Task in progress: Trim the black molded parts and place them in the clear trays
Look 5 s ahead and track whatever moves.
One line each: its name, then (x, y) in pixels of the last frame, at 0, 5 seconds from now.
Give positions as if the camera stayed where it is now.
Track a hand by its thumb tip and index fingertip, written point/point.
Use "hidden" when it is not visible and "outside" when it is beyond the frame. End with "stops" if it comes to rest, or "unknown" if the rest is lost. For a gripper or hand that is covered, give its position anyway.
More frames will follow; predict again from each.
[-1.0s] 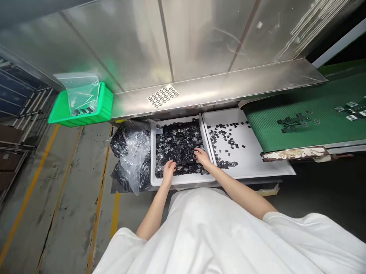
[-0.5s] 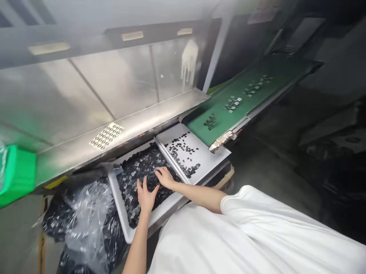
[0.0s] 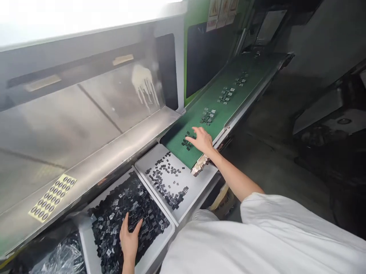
right hand: (187, 138)/(191, 130) (140, 212)/(134, 203)

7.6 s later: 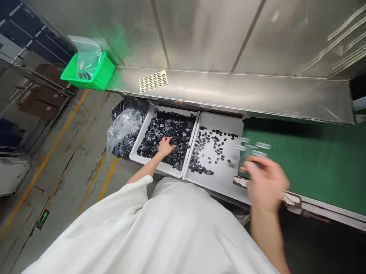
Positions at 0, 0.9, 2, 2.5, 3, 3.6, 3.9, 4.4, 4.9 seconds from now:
left hand: (175, 146)/(172, 138) (152, 145)/(152, 137) (166, 140)/(167, 129) (159, 142)/(161, 138) (171, 126)/(172, 124) (167, 150)/(164, 137) (169, 143)/(170, 138) (168, 153)/(164, 138) (162, 144)/(162, 135)
right hand: (220, 153)/(219, 149) (166, 142)/(161, 133) (175, 148)/(174, 141) (172, 131)/(171, 127) (166, 150)/(163, 148) (169, 133)/(172, 129) (169, 140)/(173, 139) (165, 139)/(168, 133) (173, 147)/(169, 143)

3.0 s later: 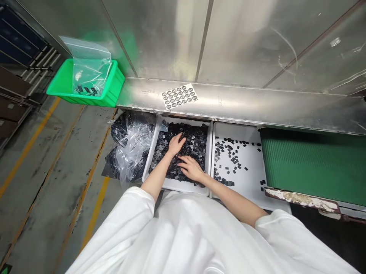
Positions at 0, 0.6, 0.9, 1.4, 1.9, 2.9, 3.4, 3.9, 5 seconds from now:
left hand: (183, 139)/(182, 135) (182, 166)/(177, 152) (184, 158)/(183, 152) (186, 169)/(177, 153) (177, 160)/(175, 149) (175, 160)/(168, 148) (179, 176)/(183, 166) (180, 154)/(181, 148) (178, 155)/(179, 141)
right hand: (182, 167)/(178, 164) (183, 147)/(184, 141) (185, 156)/(187, 153) (179, 154)/(179, 146) (188, 161)/(183, 158) (185, 153)/(185, 145) (192, 180)/(187, 170) (191, 156)/(189, 146) (186, 149)/(190, 139)

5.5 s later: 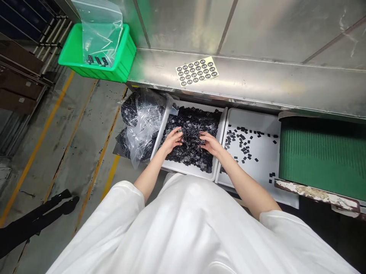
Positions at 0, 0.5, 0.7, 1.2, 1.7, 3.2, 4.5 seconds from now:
large bunch of black plastic runners: (192, 138) (195, 137) (195, 137) hidden hidden (185, 147) (191, 140)
left hand: (182, 133)/(182, 127) (191, 137)/(190, 130) (189, 139)/(188, 132) (179, 139)/(179, 136) (185, 160)/(188, 154) (184, 142)/(183, 139) (180, 131)/(185, 130)
right hand: (200, 137)/(199, 134) (194, 141)/(196, 135) (200, 140)/(200, 133) (194, 157)/(189, 152) (196, 150)/(192, 148) (187, 144)/(185, 139) (196, 134)/(195, 126)

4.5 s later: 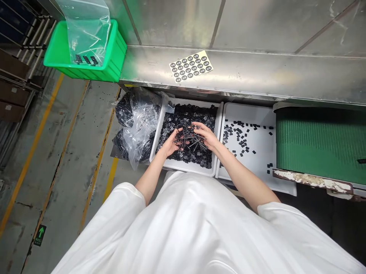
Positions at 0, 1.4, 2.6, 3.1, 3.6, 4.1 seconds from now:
large bunch of black plastic runners: (189, 137) (211, 142) (267, 188) (259, 204) hidden hidden
small bunch of black plastic runners: hidden (175, 144) (209, 158) (235, 175) (238, 184) (240, 193)
left hand: (177, 129)/(183, 128) (173, 133)/(177, 135) (214, 144)/(223, 149) (241, 155)/(253, 163) (241, 162)/(257, 173) (246, 172)/(255, 182)
right hand: (194, 131)/(192, 124) (216, 137)/(214, 139) (275, 184)/(272, 179) (265, 205)/(263, 205) (253, 190)/(250, 190) (238, 187)/(238, 185)

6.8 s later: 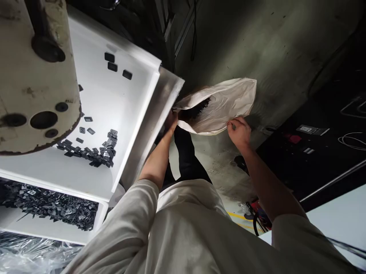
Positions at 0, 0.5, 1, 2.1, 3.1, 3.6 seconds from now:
white woven sack: (214, 108) (211, 95) (200, 101) (181, 109) stops
right hand: (229, 123)/(227, 124) (225, 116)/(221, 118) (208, 124)/(206, 125) (146, 194)/(145, 189) (70, 191)/(71, 185) (56, 182)/(44, 177)

